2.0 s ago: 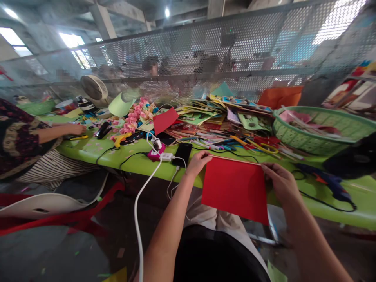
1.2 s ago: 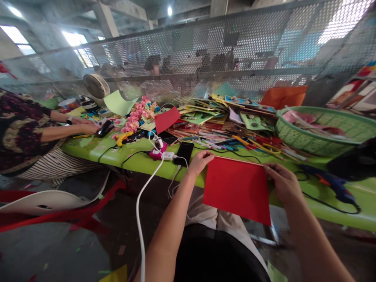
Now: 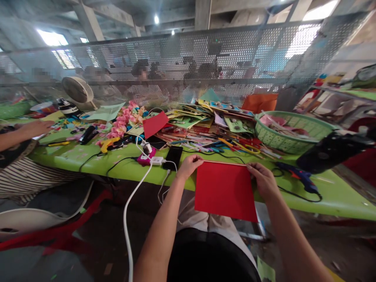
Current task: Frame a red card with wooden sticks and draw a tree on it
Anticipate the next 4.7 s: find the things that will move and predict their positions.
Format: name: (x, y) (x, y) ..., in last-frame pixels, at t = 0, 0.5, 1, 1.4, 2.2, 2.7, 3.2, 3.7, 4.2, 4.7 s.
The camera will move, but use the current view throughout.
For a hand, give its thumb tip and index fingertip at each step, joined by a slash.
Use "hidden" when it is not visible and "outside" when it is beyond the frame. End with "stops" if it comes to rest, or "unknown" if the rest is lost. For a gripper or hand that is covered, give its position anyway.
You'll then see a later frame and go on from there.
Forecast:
red card with a stick-trimmed edge: (225, 190) (225, 190) (228, 193) (229, 194) (228, 194) (227, 194) (224, 184) (225, 186) (219, 183) (218, 184)
left hand: (204, 161)/(203, 161) (205, 162)/(204, 162) (208, 166)/(206, 166) (207, 167)/(206, 166) (208, 167)/(206, 167) (207, 167)/(206, 167) (198, 163)/(198, 165) (197, 173)/(195, 179) (203, 171)/(205, 170) (201, 166)/(204, 163)
right hand: (245, 165)/(245, 167) (244, 166)/(246, 169) (245, 167)/(246, 169) (244, 167)/(246, 169) (243, 167)/(246, 169) (242, 167)/(245, 170) (249, 165)/(249, 162) (236, 188)/(230, 176) (225, 156)/(218, 155) (210, 143)/(208, 146)

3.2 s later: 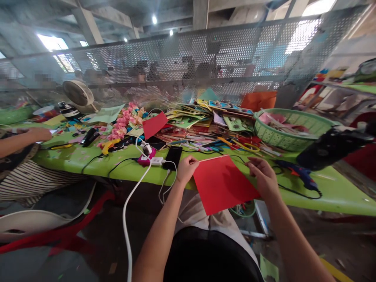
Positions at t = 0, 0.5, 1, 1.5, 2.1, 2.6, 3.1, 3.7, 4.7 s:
thin wooden stick: hidden hidden hidden hidden hidden (213, 158) (213, 159) (221, 159) (216, 159)
left hand: (197, 163)/(198, 165) (197, 173)/(194, 178) (202, 171)/(205, 170) (201, 166)/(203, 163) (200, 166)/(202, 162) (200, 164)/(202, 160) (202, 163)/(202, 158) (201, 163)/(202, 157) (199, 160)/(202, 156)
right hand: (247, 164)/(248, 160) (235, 187)/(229, 175) (224, 156)/(217, 154) (209, 143)/(208, 146) (204, 138)/(204, 140) (226, 158)/(226, 161) (226, 160)/(223, 163) (240, 153)/(239, 154) (231, 161)/(230, 163)

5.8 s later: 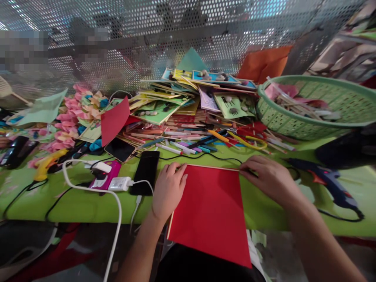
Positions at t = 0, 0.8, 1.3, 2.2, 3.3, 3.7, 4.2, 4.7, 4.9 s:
red card with a stick-trimmed edge: (210, 210) (205, 216) stops
thin wooden stick: (214, 168) (222, 167) (217, 160) (195, 140) (185, 150) (185, 152) (186, 153) (186, 155) (184, 156)
orange-handled cutters: (222, 137) (222, 137) (222, 137) (218, 115) (217, 143) (215, 144) (214, 145) (216, 143) (218, 142)
left hand: (184, 174)/(187, 165) (223, 167)/(223, 165) (217, 160)/(217, 163) (197, 138)/(198, 141) (203, 140)/(205, 141) (203, 142)/(204, 143) stops
right hand: (242, 169)/(239, 171) (234, 163)/(235, 165) (222, 159)/(222, 162) (219, 121)/(218, 114) (212, 153)/(205, 142) (211, 155)/(206, 146) (211, 154)/(212, 150) (213, 151)/(213, 148) (214, 150)/(213, 146)

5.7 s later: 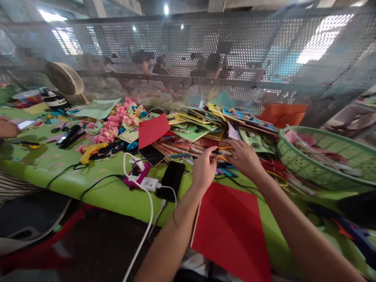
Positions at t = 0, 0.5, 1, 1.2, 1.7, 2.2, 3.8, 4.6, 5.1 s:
red card with a stick-trimmed edge: (231, 229) (231, 229) (237, 230) (236, 230) (235, 229) (232, 226) (243, 235) stops
thin wooden stick: (203, 164) (232, 186) (228, 187) (227, 187) (228, 187) (229, 185) hidden hidden hidden
left hand: (214, 159)/(219, 147) (235, 178)/(246, 172) (203, 182)/(210, 182) (203, 184)/(210, 183) (205, 187)/(211, 181) (205, 187)/(210, 180) (212, 195)/(214, 192) stops
right hand: (224, 155)/(222, 142) (246, 187)/(244, 189) (250, 194)/(245, 193) (250, 194)/(245, 194) (248, 192)/(244, 191) (253, 189)/(247, 188) (246, 176)/(246, 179) (347, 220)/(349, 220) (348, 233)/(362, 247)

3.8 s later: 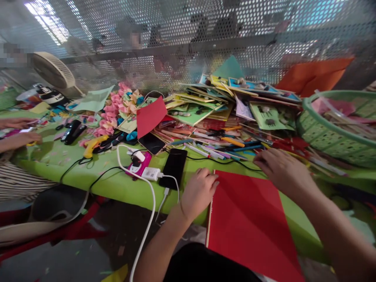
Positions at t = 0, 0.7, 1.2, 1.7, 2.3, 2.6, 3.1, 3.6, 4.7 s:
red card with a stick-trimmed edge: (250, 222) (248, 219) (247, 219) (242, 218) (242, 217) (243, 219) (244, 222) stops
blue hot glue gun: (355, 194) (355, 194) outside outside outside (297, 186) (226, 175) (220, 175) (218, 175)
left hand: (217, 181)/(219, 178) (214, 181)/(220, 178) (215, 181)/(220, 180) (210, 181)/(213, 182) (216, 187)/(221, 182) (214, 192)/(217, 185) stops
right hand: (256, 159)/(256, 163) outside outside outside outside unknown

